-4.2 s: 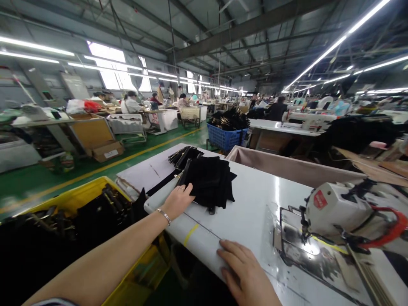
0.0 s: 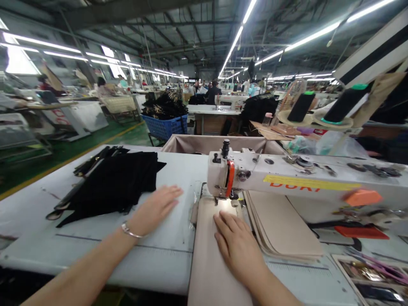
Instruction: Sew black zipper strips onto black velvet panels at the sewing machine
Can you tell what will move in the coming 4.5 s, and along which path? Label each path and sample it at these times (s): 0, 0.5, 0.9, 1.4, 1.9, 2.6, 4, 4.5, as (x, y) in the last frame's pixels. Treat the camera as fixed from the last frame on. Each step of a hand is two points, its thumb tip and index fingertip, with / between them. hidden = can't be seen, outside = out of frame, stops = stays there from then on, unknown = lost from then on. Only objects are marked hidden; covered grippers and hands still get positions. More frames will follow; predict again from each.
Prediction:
black velvet panel with zipper: (112, 176) (111, 173) (153, 249) (169, 253) (189, 256) (191, 256) (193, 245) (193, 223)
beige rounded panel: (217, 259) (218, 266) (218, 271) (221, 272) (234, 276) (235, 280) (236, 257) (231, 229)
left hand: (179, 203)/(185, 193) (119, 189)/(123, 176) (179, 198)/(173, 188) (188, 196)/(191, 194) (213, 202)/(212, 203) (211, 215)/(217, 210) (208, 279)/(226, 262) (205, 273)/(220, 270)
right hand: (220, 233)/(214, 216) (221, 230)/(216, 214) (219, 229)/(216, 211) (220, 229)/(217, 211) (218, 229)/(219, 208) (219, 228)/(219, 210) outside/(222, 303) (225, 286)/(218, 266)

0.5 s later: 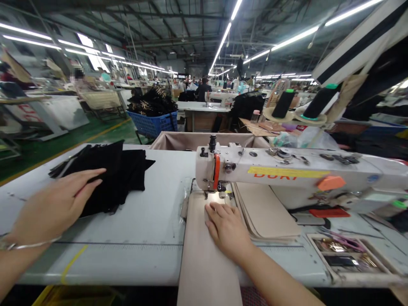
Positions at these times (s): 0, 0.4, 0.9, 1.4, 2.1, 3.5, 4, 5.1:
black velvet panel with zipper: (92, 172) (142, 246) (157, 247) (178, 249) (180, 249) (181, 237) (181, 216) (182, 190)
beige rounded panel: (207, 255) (207, 260) (210, 261) (222, 262) (222, 266) (222, 244) (218, 220) (216, 205)
left hand: (102, 188)/(107, 174) (168, 195)/(162, 185) (176, 191)/(180, 190) (202, 197)/(202, 198) (201, 209)/(206, 204) (197, 268)/(214, 251) (194, 262)/(209, 258) (197, 227)/(207, 226)
right hand: (209, 222)/(205, 208) (208, 222)/(205, 205) (209, 221)/(206, 205) (206, 221)/(208, 202) (208, 220)/(208, 203) outside/(210, 287) (213, 272)/(206, 255) (213, 239)/(209, 229)

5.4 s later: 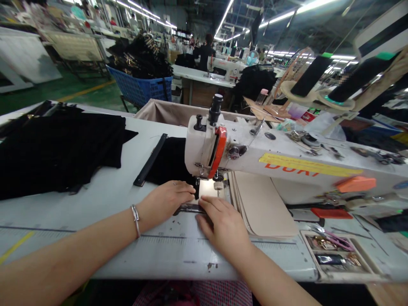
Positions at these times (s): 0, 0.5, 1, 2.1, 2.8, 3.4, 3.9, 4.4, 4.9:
black velvet panel with zipper: (167, 163) (169, 154) (168, 152) (178, 112) hidden hidden hidden hidden hidden
black velvet panel with zipper: hidden hidden hidden hidden hidden hidden (28, 148) (28, 148) (15, 141)
beige rounded panel: (207, 189) (207, 183) (207, 183) (197, 115) hidden hidden hidden hidden hidden
beige rounded panel: (265, 204) (265, 204) (265, 204) (265, 204) (234, 228) (201, 253) (191, 247) (189, 243) (193, 242)
left hand: (185, 198)/(194, 201) (188, 184)/(195, 187) (187, 182)/(195, 185) (183, 180)/(191, 172) (174, 197)/(181, 187) (195, 247)/(212, 227) (190, 210)/(202, 200) (190, 206)/(203, 197) (76, 184)/(86, 152)
right hand: (201, 216)/(199, 203) (200, 203)/(200, 188) (200, 202)/(201, 186) (223, 215)/(219, 199) unknown

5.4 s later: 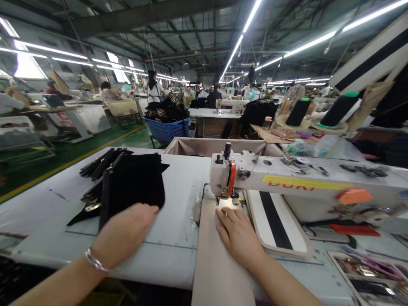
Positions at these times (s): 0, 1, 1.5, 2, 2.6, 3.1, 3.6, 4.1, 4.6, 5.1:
black velvet panel with zipper: (138, 196) (187, 249) (197, 251) (198, 250) (199, 250) (197, 251) (204, 238) (206, 246) (202, 243) (200, 223)
beige rounded panel: (222, 259) (235, 268) (241, 271) (239, 271) (240, 272) (238, 272) (238, 244) (243, 256) (240, 253) (234, 234)
right hand: (222, 227)/(217, 213) (226, 224)/(220, 212) (225, 224)/(220, 209) (221, 225)/(220, 207) (221, 226)/(220, 210) (221, 226)/(220, 210) (227, 286)/(224, 259) outside outside/(226, 305) (230, 284)/(222, 269)

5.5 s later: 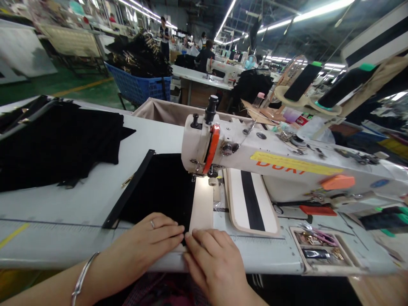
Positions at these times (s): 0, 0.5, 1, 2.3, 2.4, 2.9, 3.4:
black velvet panel with zipper: (156, 191) (160, 175) (164, 164) (162, 147) (160, 147) (157, 147) (175, 112)
beige rounded panel: (203, 206) (202, 195) (203, 190) (203, 181) (200, 180) (198, 180) (198, 115)
left hand: (165, 245)/(185, 243) (173, 223)/(188, 221) (178, 203)/(191, 202) (182, 179)/(193, 182) (180, 179)/(192, 183) (185, 183)/(193, 178) (178, 176)/(186, 168)
right hand: (188, 254)/(184, 237) (197, 232)/(189, 217) (197, 217)/(193, 206) (197, 199)/(196, 184) (196, 201)/(197, 185) (196, 207)/(194, 194) (243, 222)/(248, 197)

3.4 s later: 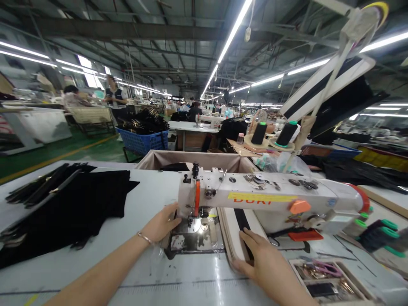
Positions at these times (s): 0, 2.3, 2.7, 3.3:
black velvet panel with zipper: hidden (80, 207) (80, 207) (77, 194)
beige panel with black stripe: (242, 231) (188, 292) (185, 292) (188, 296)
left hand: (178, 220)/(184, 212) (190, 244)/(195, 233) (182, 241)/(191, 232) (93, 202)/(97, 193)

